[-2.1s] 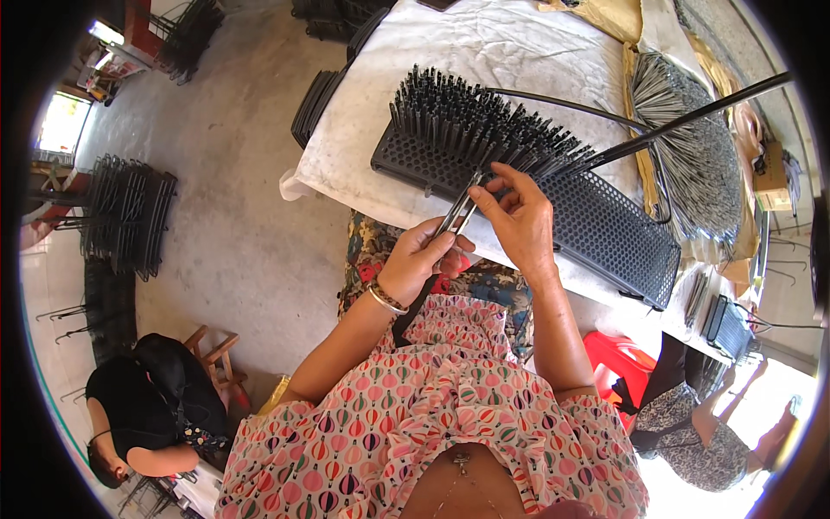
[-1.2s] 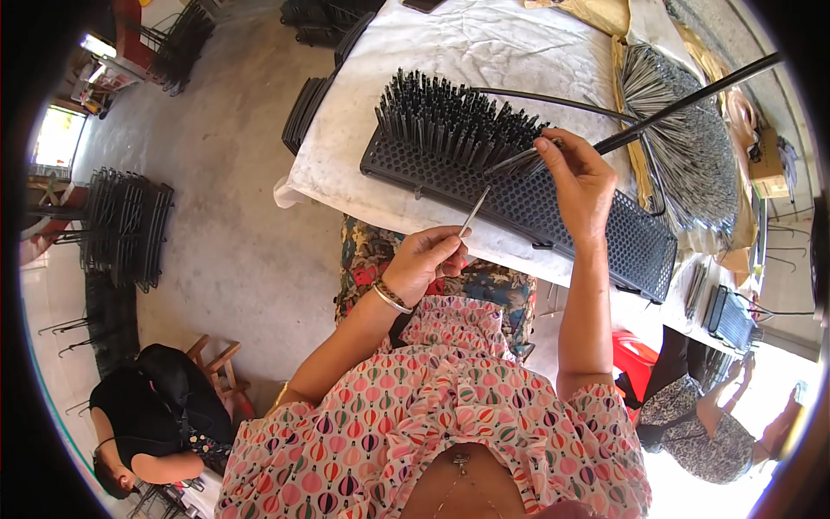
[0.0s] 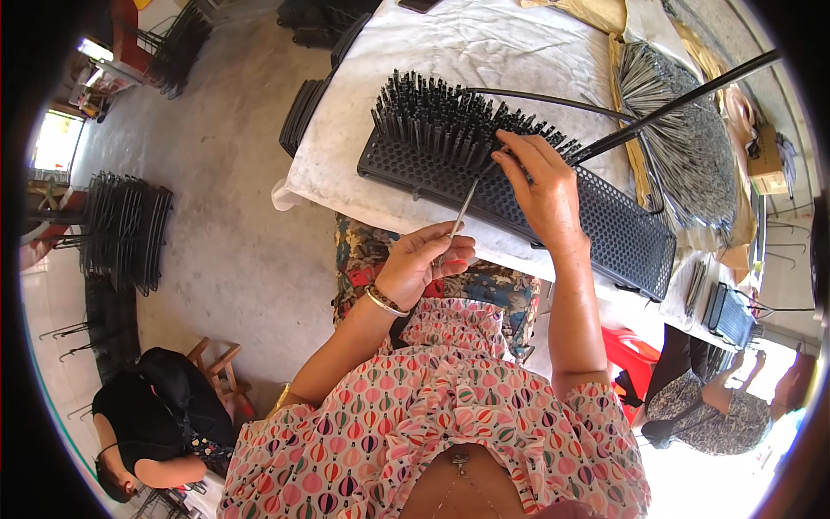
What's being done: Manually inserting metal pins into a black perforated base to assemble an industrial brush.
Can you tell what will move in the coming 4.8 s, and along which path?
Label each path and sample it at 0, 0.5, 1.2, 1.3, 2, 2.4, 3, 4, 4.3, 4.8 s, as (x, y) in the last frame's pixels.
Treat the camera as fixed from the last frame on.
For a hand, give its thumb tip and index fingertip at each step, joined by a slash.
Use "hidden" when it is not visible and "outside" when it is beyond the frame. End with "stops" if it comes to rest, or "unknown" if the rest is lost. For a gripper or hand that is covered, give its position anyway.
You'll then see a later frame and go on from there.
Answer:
black perforated base with hanger rod: (521, 201) (521, 201) (521, 201) (521, 201) (521, 201) (521, 201) (531, 206) (545, 200) (558, 184) (592, 198)
metal pin: (463, 211) (473, 213) (600, 200) (612, 185) (590, 156) (591, 154) hidden hidden hidden hidden
left hand: (444, 238)/(460, 226) (464, 235)/(481, 223) (538, 239)/(547, 230) (527, 238)/(534, 224) (477, 219)/(485, 211) (482, 227)/(491, 218) (496, 238)/(519, 211) (494, 228)/(517, 211) (496, 204)/(520, 181) (655, 178)/(672, 167)
right hand: (501, 158)/(506, 137) (473, 282)/(462, 258) (617, 215)/(629, 204) (627, 202)/(638, 190) (597, 157)/(602, 139) (596, 152)/(601, 134) (588, 156)/(594, 132) (655, 231)/(665, 224) (659, 246)/(668, 246) (657, 246)/(669, 246)

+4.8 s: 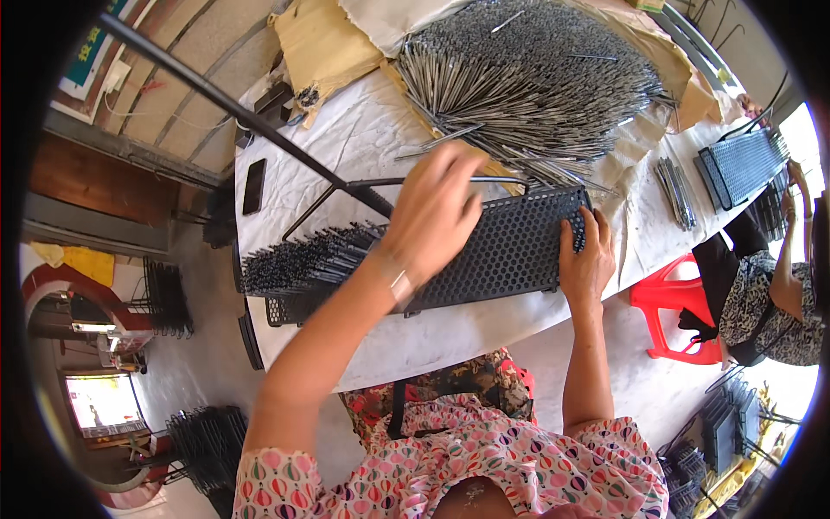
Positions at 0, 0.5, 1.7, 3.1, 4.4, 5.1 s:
left hand: (475, 195)/(479, 165) (521, 173)/(528, 122) (549, 145)/(592, 131) (495, 100)/(525, 71) (488, 116)/(482, 110) (523, 68)/(527, 95)
right hand: (572, 225)/(588, 209) (567, 228)/(583, 213) (591, 165)/(591, 150) (536, 150)/(540, 128) (499, 155)/(500, 137) (515, 117)/(523, 109)

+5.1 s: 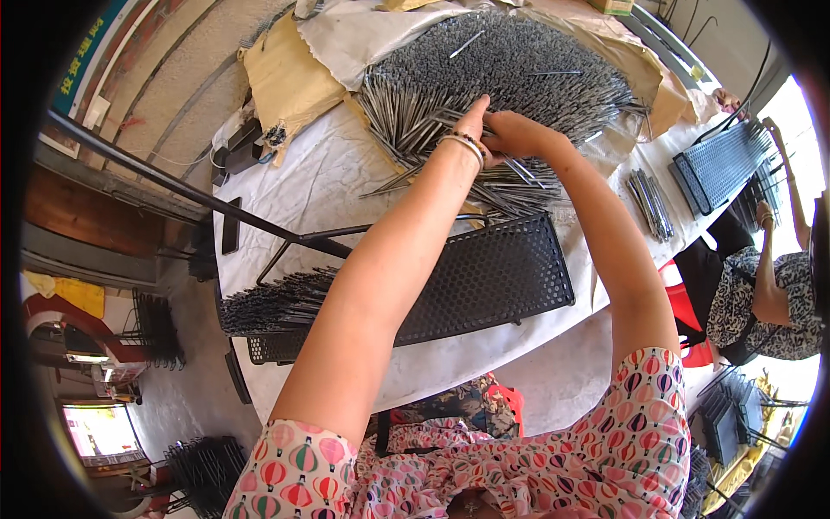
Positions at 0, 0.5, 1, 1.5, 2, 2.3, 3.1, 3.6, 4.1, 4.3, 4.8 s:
bundle of metal pins: (499, 149) (461, 112) (473, 107) (384, 201) (300, 394) (311, 400) (295, 380) (300, 377) (344, 411) (349, 409) (353, 409)
left hand: (488, 93)/(495, 119) (481, 93)/(487, 119) (490, 99)/(485, 120) (413, 208)/(435, 202) (307, 382)/(324, 386) (309, 384)/(324, 384) (303, 370)/(285, 366) (323, 380)/(318, 369) (355, 413)/(359, 405) (364, 415)/(364, 403) (369, 415)/(370, 406)
right hand: (482, 144)/(490, 135) (471, 136)/(478, 113) (476, 132)/(485, 116) (425, 256)/(424, 202) (319, 407)/(320, 392) (325, 413)/(318, 394) (313, 374)/(312, 356) (305, 390)/(302, 357) (362, 395)/(362, 380) (366, 402)/(362, 391) (381, 397)/(378, 390)

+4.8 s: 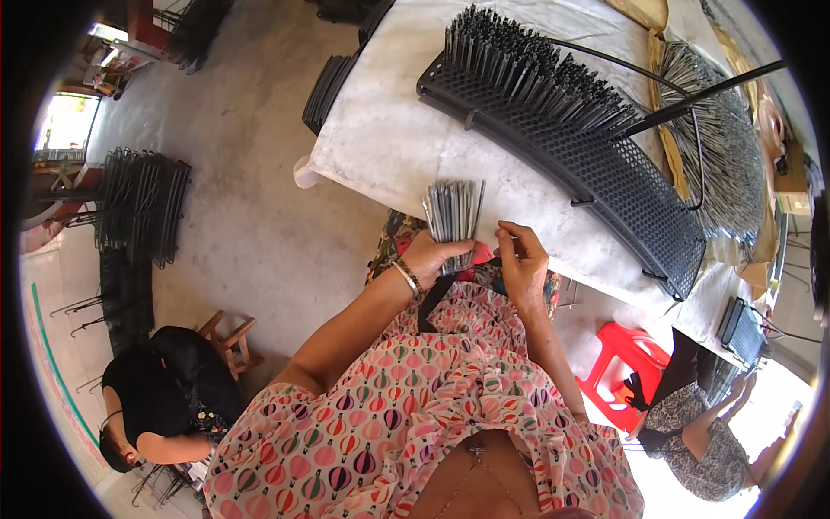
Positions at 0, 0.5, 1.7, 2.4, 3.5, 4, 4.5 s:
black perforated base with hanger rod: (597, 165) (596, 170) (586, 159) (591, 165) (556, 149) (548, 141) (548, 141)
bundle of metal pins: (454, 223) (396, 123) (378, 65) (384, 105) (323, 122) (468, 200) (478, 201)
metal pin: hidden hidden hidden hidden hidden (514, 188) (523, 204)
left hand: (472, 243)/(476, 234) (423, 141)/(426, 137) (404, 71)/(401, 71) (406, 112)/(407, 112) (345, 130)/(354, 112) (479, 244)/(501, 229) (488, 247)/(505, 224)
right hand: (503, 236)/(503, 227) (612, 203)/(621, 194) (639, 244)/(665, 224) (696, 262)/(689, 265) (679, 237)/(694, 237) (519, 196)/(493, 213) (512, 205)/(492, 220)

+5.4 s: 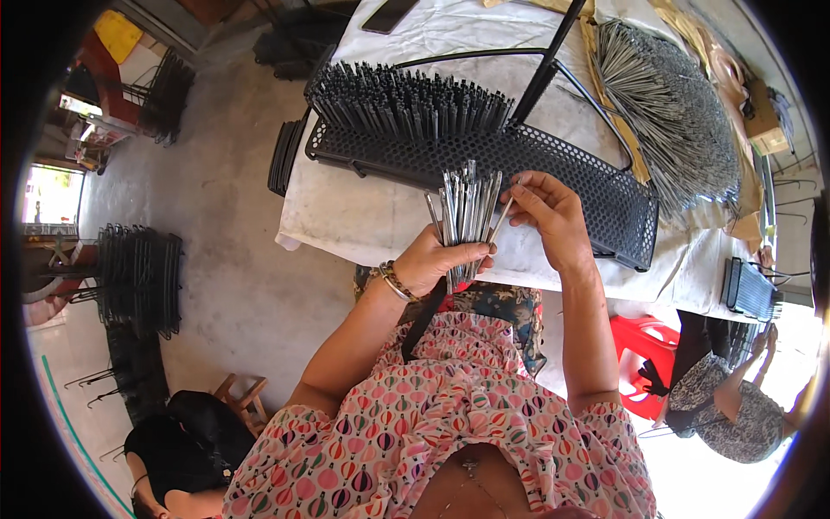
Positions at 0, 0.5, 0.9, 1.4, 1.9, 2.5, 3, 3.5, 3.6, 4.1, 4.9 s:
bundle of metal pins: (466, 221) (465, 220) (478, 210) (477, 211) (480, 213) (475, 206) (474, 209) (477, 207) (477, 207) (480, 207) (483, 215)
metal pin: (502, 217) (514, 220) (552, 129) (528, 113) (516, 115) hidden hidden hidden hidden hidden hidden
metal pin: hidden hidden hidden hidden hidden hidden (545, 167) (540, 118) (539, 115) (525, 122) (531, 124)
left hand: (484, 250)/(488, 239) (490, 242)/(494, 228) (499, 231)/(504, 223) (497, 231)/(505, 225) (499, 234)/(503, 226) (489, 226)/(493, 218) (498, 232)/(500, 227) (500, 235)/(503, 229) (500, 235)/(503, 229) (500, 235)/(503, 228) (498, 249)/(502, 238)
right hand: (517, 187)/(511, 176) (534, 178)/(529, 171) (567, 117)/(585, 100) (535, 104)/(549, 87) (526, 105)/(530, 95) (514, 261)/(503, 241) (574, 166)/(579, 151) (559, 107)/(566, 94) (559, 103)/(566, 91) (535, 113)/(538, 99) (519, 168)/(511, 175)

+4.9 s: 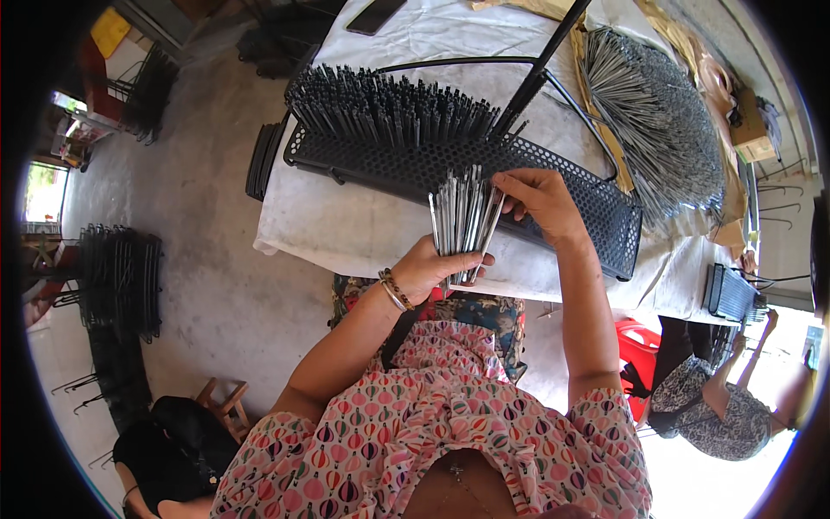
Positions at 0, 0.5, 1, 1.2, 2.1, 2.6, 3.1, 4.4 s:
bundle of metal pins: (463, 223) (455, 229) (448, 222) (447, 223) (445, 220) (441, 220) (441, 219) (448, 234)
metal pin: (490, 228) (525, 137) (514, 132) (516, 128) hidden hidden hidden hidden
left hand: (478, 257)/(482, 246) (475, 259)/(482, 245) (471, 253)/(477, 233) (470, 253)/(476, 234) (466, 249)/(470, 235) (460, 248)/(466, 236) (456, 242)/(467, 232) (465, 258)/(475, 252)
right hand: (500, 177)/(492, 184) (553, 115)/(548, 109) (532, 108)/(538, 101) (538, 106)/(540, 99) (512, 116)/(516, 103) (521, 142)/(523, 127) (489, 197)/(495, 175) (545, 116)/(550, 104)

